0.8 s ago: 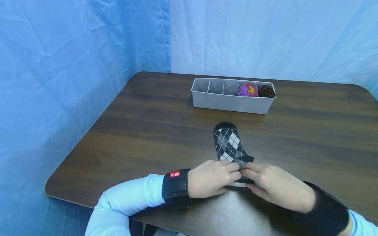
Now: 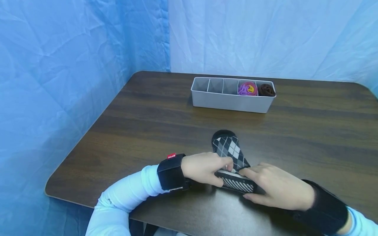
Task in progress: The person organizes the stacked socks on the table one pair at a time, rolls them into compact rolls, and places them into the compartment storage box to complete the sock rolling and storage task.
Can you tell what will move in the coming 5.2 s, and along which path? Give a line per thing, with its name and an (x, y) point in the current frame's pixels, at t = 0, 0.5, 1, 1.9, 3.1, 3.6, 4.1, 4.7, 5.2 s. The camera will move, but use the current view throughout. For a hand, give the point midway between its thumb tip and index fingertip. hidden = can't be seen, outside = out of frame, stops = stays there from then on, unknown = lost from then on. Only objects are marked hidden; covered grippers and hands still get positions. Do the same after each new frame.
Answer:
black and gray argyle sock pair: (233, 165) (232, 169) (235, 168) (232, 177) (239, 178) (237, 176) (238, 170) (234, 161) (238, 152)
left hand: (224, 177) (221, 179) (230, 175) (225, 176) (229, 176) (228, 166) (233, 168) (230, 154) (228, 153)
right hand: (238, 185) (237, 185) (237, 177) (235, 185) (238, 184) (237, 178) (240, 167) (234, 164) (235, 152)

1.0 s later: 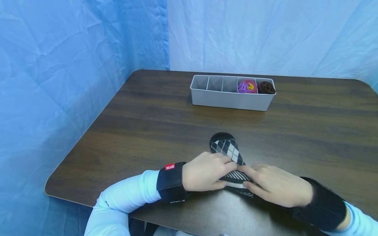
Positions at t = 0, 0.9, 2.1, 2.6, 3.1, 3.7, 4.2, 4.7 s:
black and gray argyle sock pair: (234, 167) (231, 176) (238, 177) (237, 175) (237, 169) (233, 160) (237, 151) hidden
left hand: (229, 174) (224, 175) (229, 175) (227, 165) (232, 167) (230, 153) (227, 152) unknown
right hand: (236, 176) (234, 184) (238, 183) (236, 177) (239, 166) (234, 163) (234, 151) unknown

